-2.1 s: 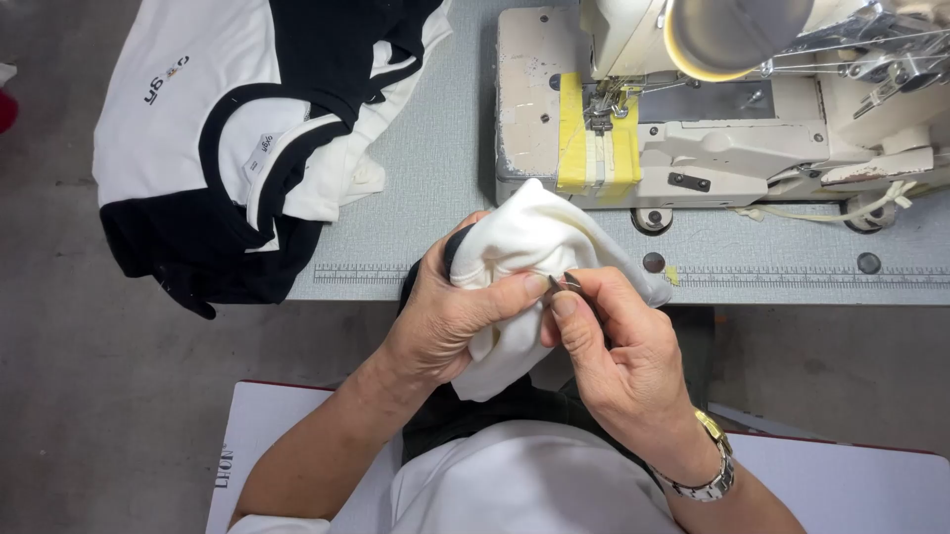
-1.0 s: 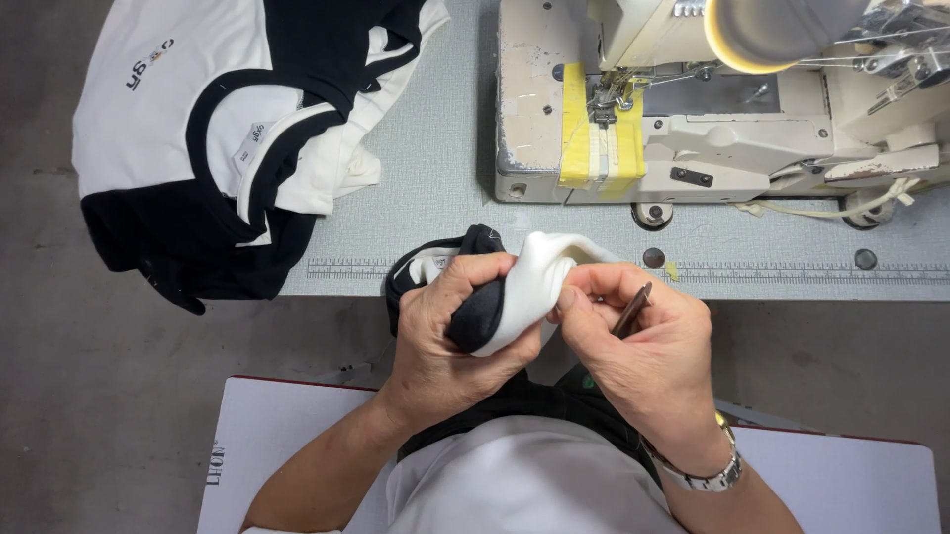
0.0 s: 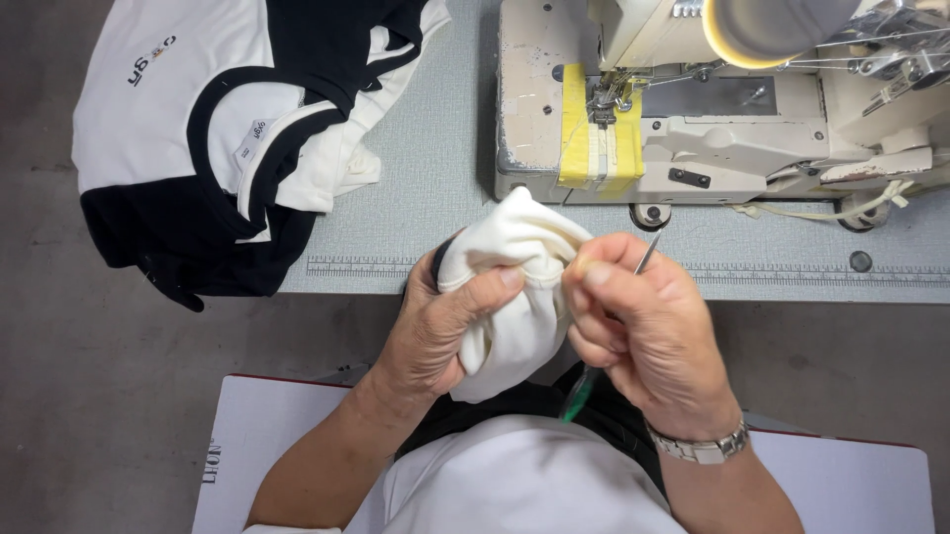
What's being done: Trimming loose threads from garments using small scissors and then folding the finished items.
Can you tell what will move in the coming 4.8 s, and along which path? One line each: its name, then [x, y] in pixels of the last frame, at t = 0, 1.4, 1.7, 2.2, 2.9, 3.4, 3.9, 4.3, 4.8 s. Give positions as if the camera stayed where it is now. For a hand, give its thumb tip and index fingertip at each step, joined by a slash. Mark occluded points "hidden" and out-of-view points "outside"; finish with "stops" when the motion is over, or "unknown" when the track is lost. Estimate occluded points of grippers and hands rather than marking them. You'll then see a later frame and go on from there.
small scissors: [631, 289] [635, 270] [668, 255] hidden hidden hidden hidden hidden hidden
white T-shirt with black sleeves: [512, 289] [532, 292] [529, 325] [525, 294] [569, 303] [547, 302] [558, 306] [548, 302] [550, 301]
left hand: [521, 276]/[526, 254] [540, 269]/[539, 250] [552, 313]/[565, 270] [529, 242]/[545, 216] [589, 304]/[567, 259] [489, 243]/[493, 244] [559, 273]/[552, 279] [490, 245]/[498, 250] [512, 254]/[521, 241]
right hand: [583, 269]/[585, 281] [634, 282]/[598, 288] [625, 318]/[624, 182] [587, 297]/[560, 265] [602, 252]/[612, 295] [601, 261]/[589, 264] [593, 266]/[583, 269] [603, 255]/[589, 254] [608, 257]/[594, 251]

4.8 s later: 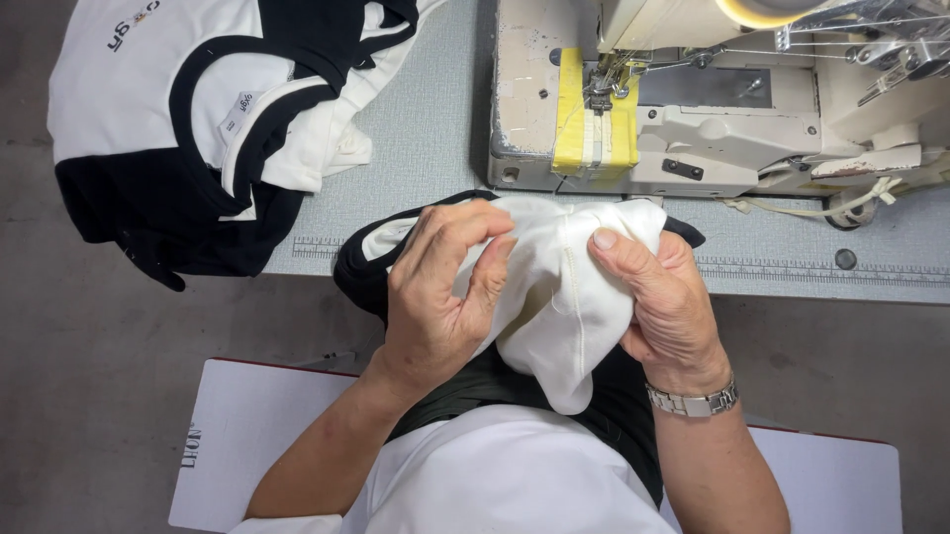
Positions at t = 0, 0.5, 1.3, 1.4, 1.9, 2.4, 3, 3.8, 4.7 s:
left hand: [503, 238]/[512, 224] [550, 258]/[552, 252] [519, 266]/[525, 269] [525, 261]/[531, 264] [547, 263]/[550, 273] [534, 273]/[540, 285] [536, 289]/[533, 289] [540, 250]/[539, 249] [541, 254]/[538, 257]
right hand: [599, 246]/[585, 240] [570, 265]/[574, 240] [574, 268]/[584, 252] [573, 269]/[583, 252] [568, 273]/[577, 258] [571, 275]/[578, 258] [574, 270]/[573, 256] [581, 283]/[578, 279] [566, 271]/[569, 255]

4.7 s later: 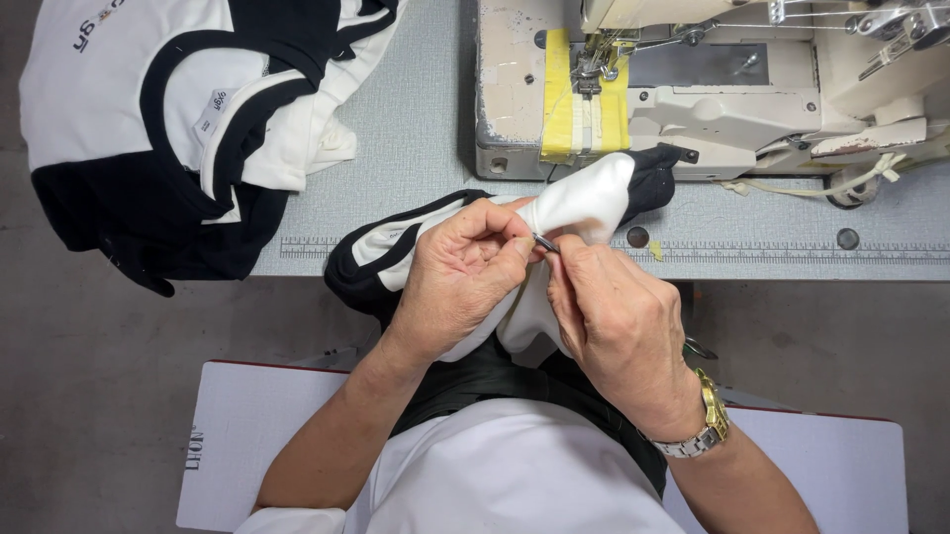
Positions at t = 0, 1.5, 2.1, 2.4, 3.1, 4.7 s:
small scissors: [548, 245] [527, 236] [541, 256] [543, 253] [221, 381] [408, 370]
white T-shirt with black sleeves: [527, 274] [249, 242] [266, 232] [229, 248] outside [245, 443]
right hand: [556, 260]/[558, 244] [501, 228]/[532, 185] [497, 241]/[507, 257] [505, 239]/[512, 256] [167, 394]/[189, 385] [369, 376]/[374, 357]

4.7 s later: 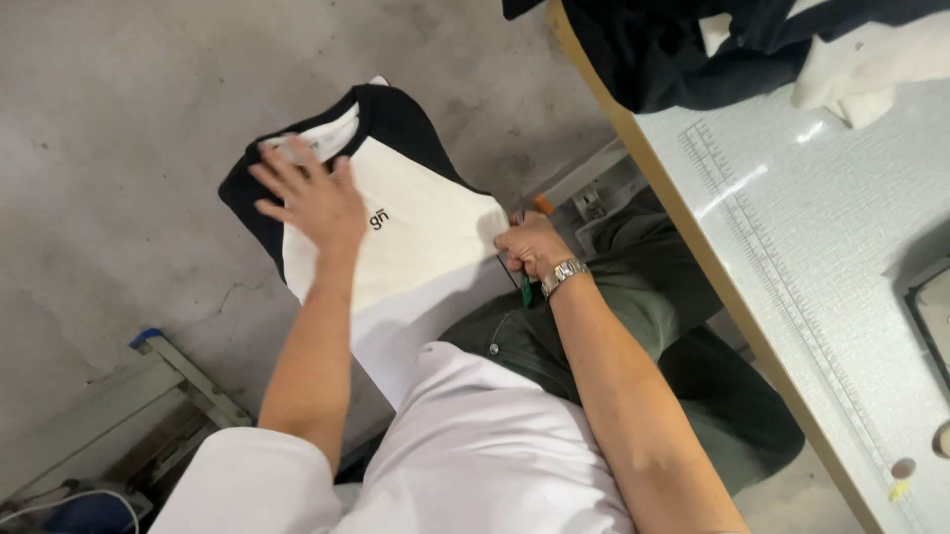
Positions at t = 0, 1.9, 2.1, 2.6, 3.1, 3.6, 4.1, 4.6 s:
small scissors: [522, 279] [859, 416] [881, 387] outside [859, 488] outside outside outside
white T-shirt with black sleeves: [378, 208] [521, 288] stops
white T-shirt with black sleeves: [712, 37] outside [804, 55] [847, 142] [820, 167] [789, 195] [832, 429] [722, 455]
small yellow sticker: hidden outside outside outside outside [929, 261] [879, 482] [763, 514]
left hand: [344, 161]/[292, 136] outside [866, 472]/[885, 480] outside outside outside outside/[912, 261] [677, 462]/[657, 446]
right hand: [493, 249]/[503, 233] [830, 384]/[788, 357] [856, 331]/[841, 340] [928, 417]/[911, 408] [835, 443]/[811, 437] [837, 493]/[821, 484] outside outside

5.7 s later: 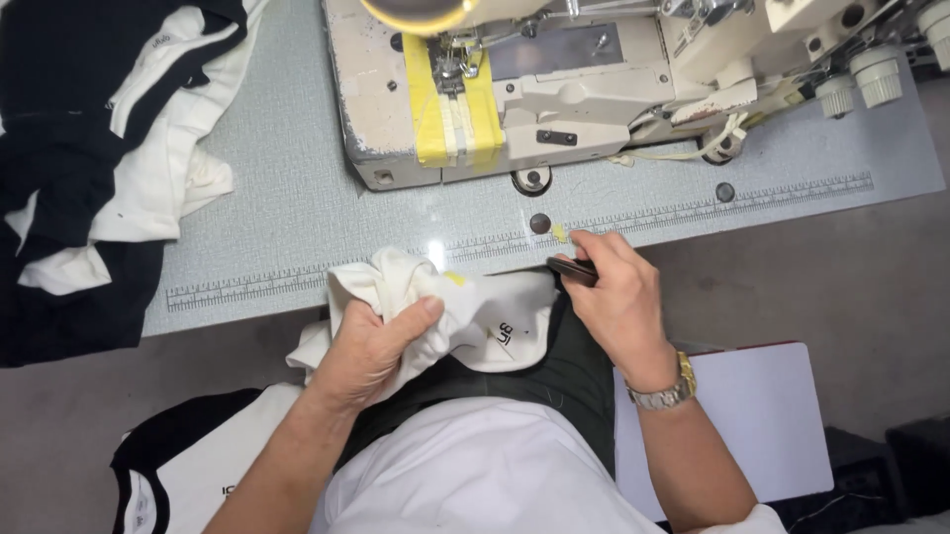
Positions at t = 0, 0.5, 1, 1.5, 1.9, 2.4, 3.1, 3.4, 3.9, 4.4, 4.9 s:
small scissors: [577, 271] [622, 232] [562, 266] [525, 304] [490, 340] [530, 241] [478, 291] [438, 263] [438, 257] stops
white T-shirt with black sleeves: [438, 319] [425, 311] [417, 309] [396, 309] [407, 318] [403, 310] [325, 234] [315, 221] [312, 226] [314, 229] [320, 238]
small yellow sticker: [560, 231] [584, 210] [531, 223] stops
small yellow sticker: [454, 277] [438, 275] [455, 265] [456, 266] [472, 280] hidden hidden hidden hidden [511, 222] [511, 222]
left hand: [443, 314]/[437, 275] [438, 305]/[423, 259] [420, 288]/[415, 247] [439, 291]/[427, 245] [451, 316]/[431, 284] [427, 321]/[406, 266] [384, 229]/[357, 200] [386, 217]/[368, 215] [386, 224]/[370, 212] [387, 227]/[368, 222] [395, 242]/[377, 231]
right hand: [562, 259]/[572, 237] [595, 214]/[593, 211] [546, 250]/[542, 232] [471, 285]/[459, 278] [482, 286]/[475, 292] [543, 217]/[535, 220] [479, 264]/[468, 272] [432, 258]/[431, 256] [431, 255]/[415, 227] [432, 254]/[418, 230] [430, 266]/[427, 245]

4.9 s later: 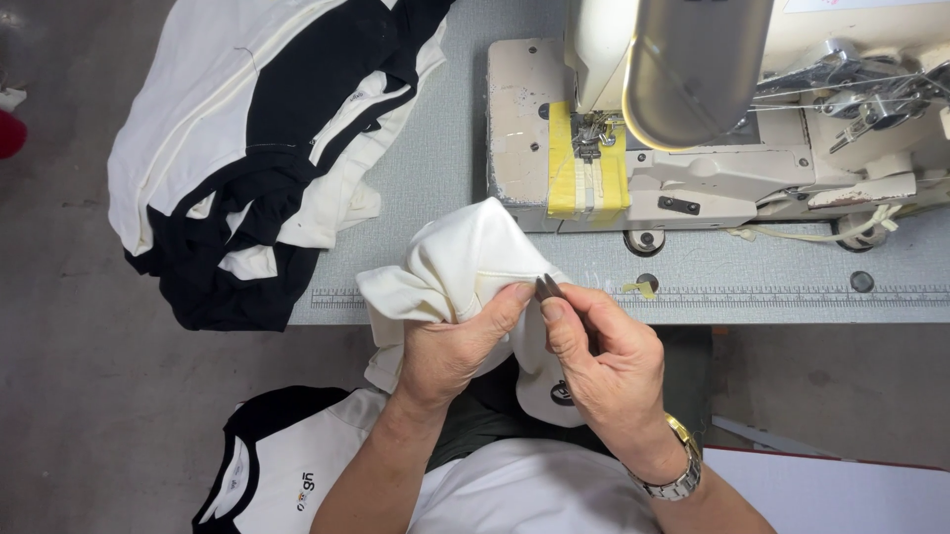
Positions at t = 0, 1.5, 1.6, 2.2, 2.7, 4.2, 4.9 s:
small scissors: [555, 303] [578, 324] [577, 328] [572, 332] [565, 331] [569, 327] [628, 352]
white T-shirt with black sleeves: [463, 274] [475, 282] [475, 280] [475, 284] [476, 286] [487, 299] [495, 293]
left hand: [525, 287]/[512, 275] [534, 301]/[521, 275] [535, 301]/[516, 288] [534, 304]/[521, 291] [534, 305]/[523, 300] [542, 321]/[527, 314] [550, 323]/[525, 284]
right hand: [552, 314]/[549, 294] [577, 314]/[552, 319] [574, 325]/[559, 311] [564, 327]/[545, 312] [565, 329]/[548, 321] [569, 335]/[554, 346] [591, 328]/[587, 334]

